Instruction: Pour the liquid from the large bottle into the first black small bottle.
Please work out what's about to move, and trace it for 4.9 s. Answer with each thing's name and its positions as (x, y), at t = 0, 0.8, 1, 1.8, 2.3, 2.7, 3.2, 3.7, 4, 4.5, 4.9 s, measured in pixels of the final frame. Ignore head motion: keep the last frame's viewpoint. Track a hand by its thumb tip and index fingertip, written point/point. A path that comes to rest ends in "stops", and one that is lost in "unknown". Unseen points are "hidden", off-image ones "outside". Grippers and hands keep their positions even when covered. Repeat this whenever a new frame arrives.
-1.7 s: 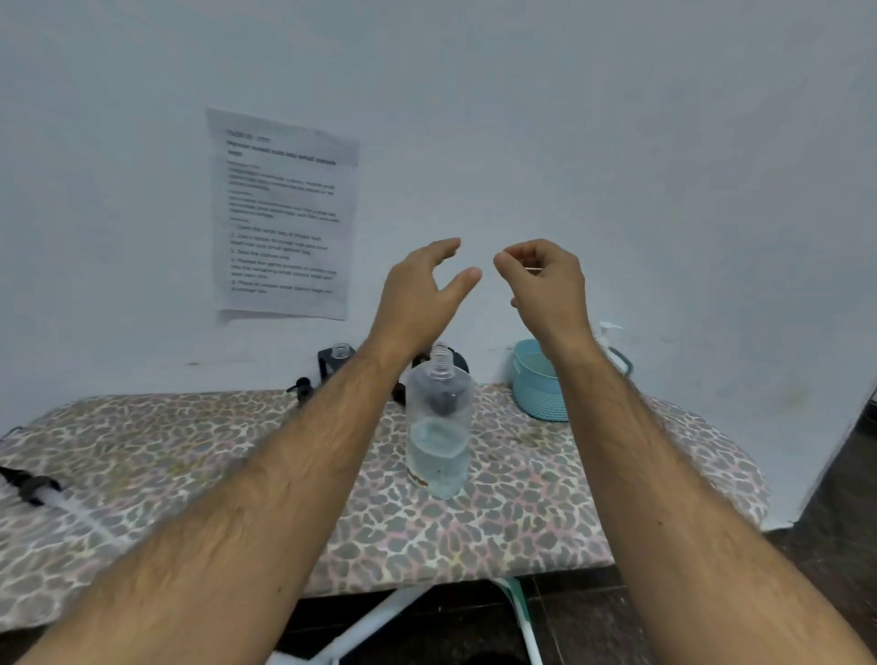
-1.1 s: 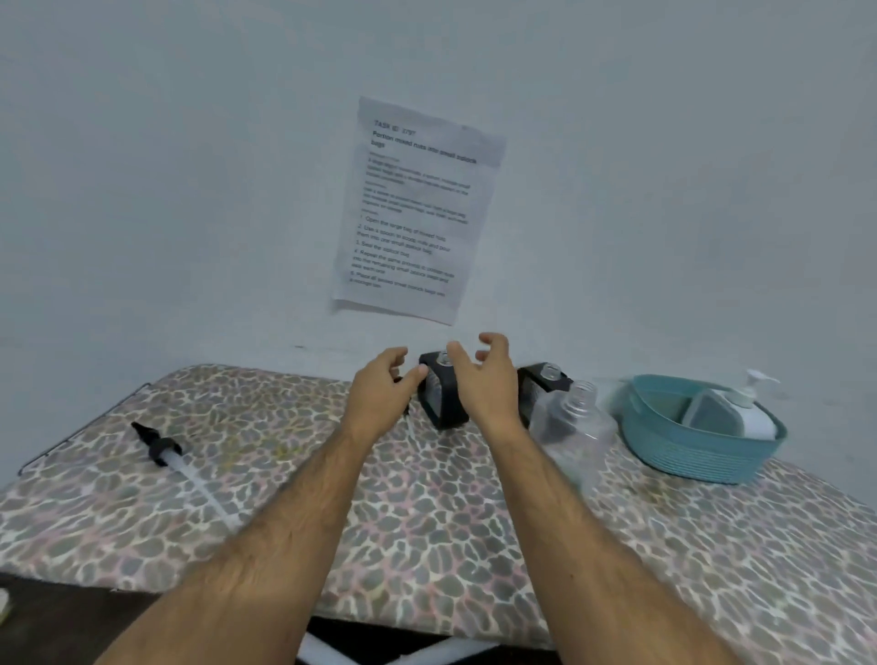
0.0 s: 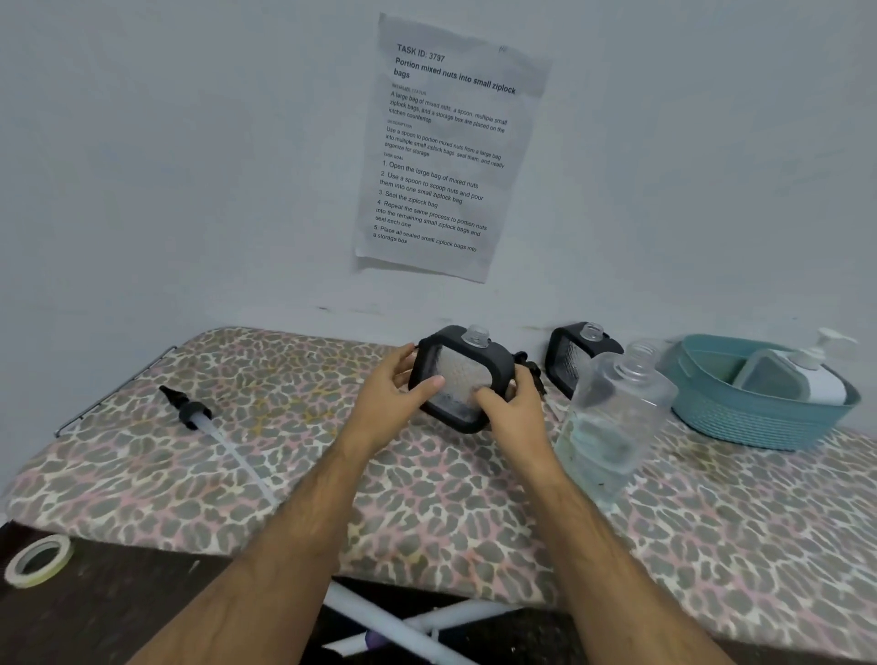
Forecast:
small black square bottle: (462, 378) (452, 433) (458, 429) (466, 426) (468, 425) (466, 429) stops
large clear plastic bottle: (615, 424) (615, 424) (615, 424) (610, 428) (601, 426) (565, 417) (558, 426) (564, 447) stops
left hand: (443, 377)/(419, 344) (446, 444)/(422, 414) (457, 440)/(424, 411) (471, 436)/(438, 412) (474, 439)/(441, 403) (464, 440)/(445, 405) (462, 438)/(443, 401) (460, 441)/(430, 393) (464, 439)/(425, 388) (459, 435)/(419, 385) (459, 433)/(417, 385)
right hand: (476, 392)/(485, 369) (509, 451)/(518, 415) (539, 456)/(536, 450) (567, 449)/(642, 406) (556, 464)/(610, 419) (538, 464)/(582, 406) (556, 474)/(584, 416) (566, 487)/(579, 392) (565, 482)/(575, 385) (561, 475)/(568, 371) (563, 473)/(566, 369)

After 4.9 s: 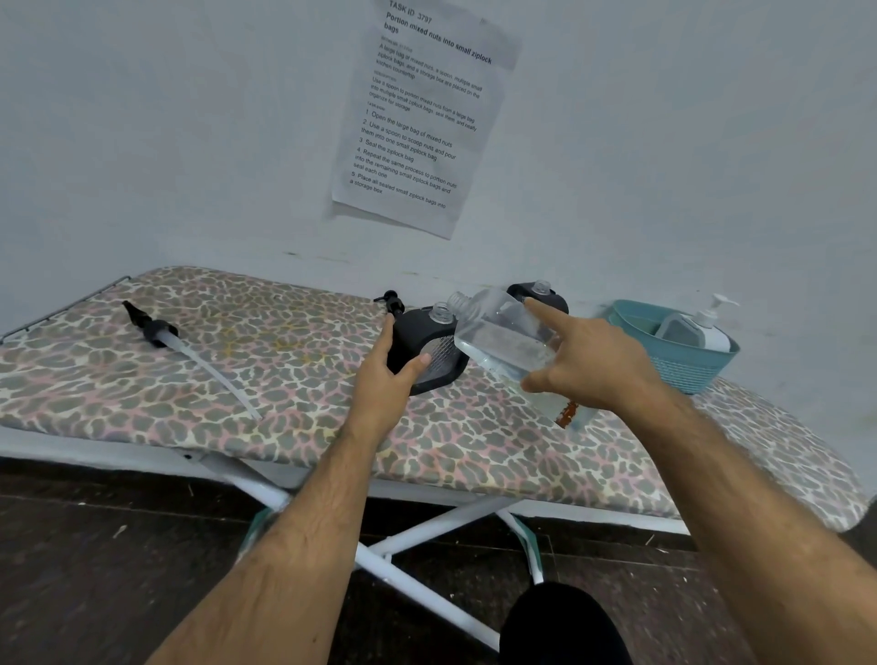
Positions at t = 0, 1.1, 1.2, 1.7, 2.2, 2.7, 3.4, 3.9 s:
right hand: (518, 376)/(524, 293) (520, 368)/(520, 283) (519, 366)/(519, 284) (518, 368)/(516, 282) stops

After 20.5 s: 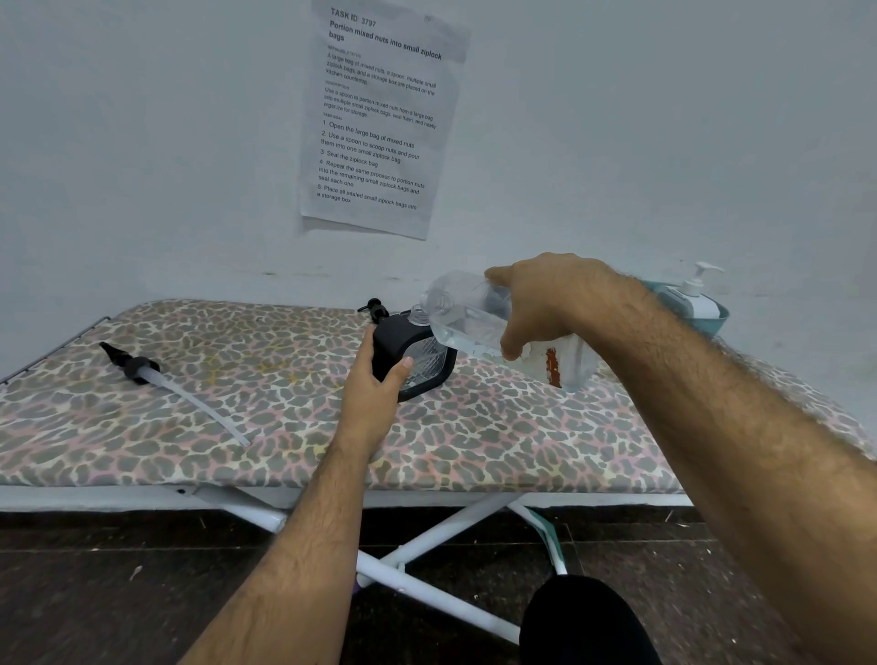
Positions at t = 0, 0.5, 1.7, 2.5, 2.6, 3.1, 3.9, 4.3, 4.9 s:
large clear plastic bottle: (507, 326) (507, 325) (507, 325) (506, 323) (506, 324) (507, 323) (496, 358) (494, 355) (538, 341)
right hand: (503, 354)/(488, 276) (503, 351)/(488, 276) (503, 351)/(488, 275) (503, 352)/(487, 277) (503, 351)/(488, 276) (505, 349)/(487, 273) (500, 380)/(506, 313) (487, 384)/(516, 321) (510, 361)/(565, 330)

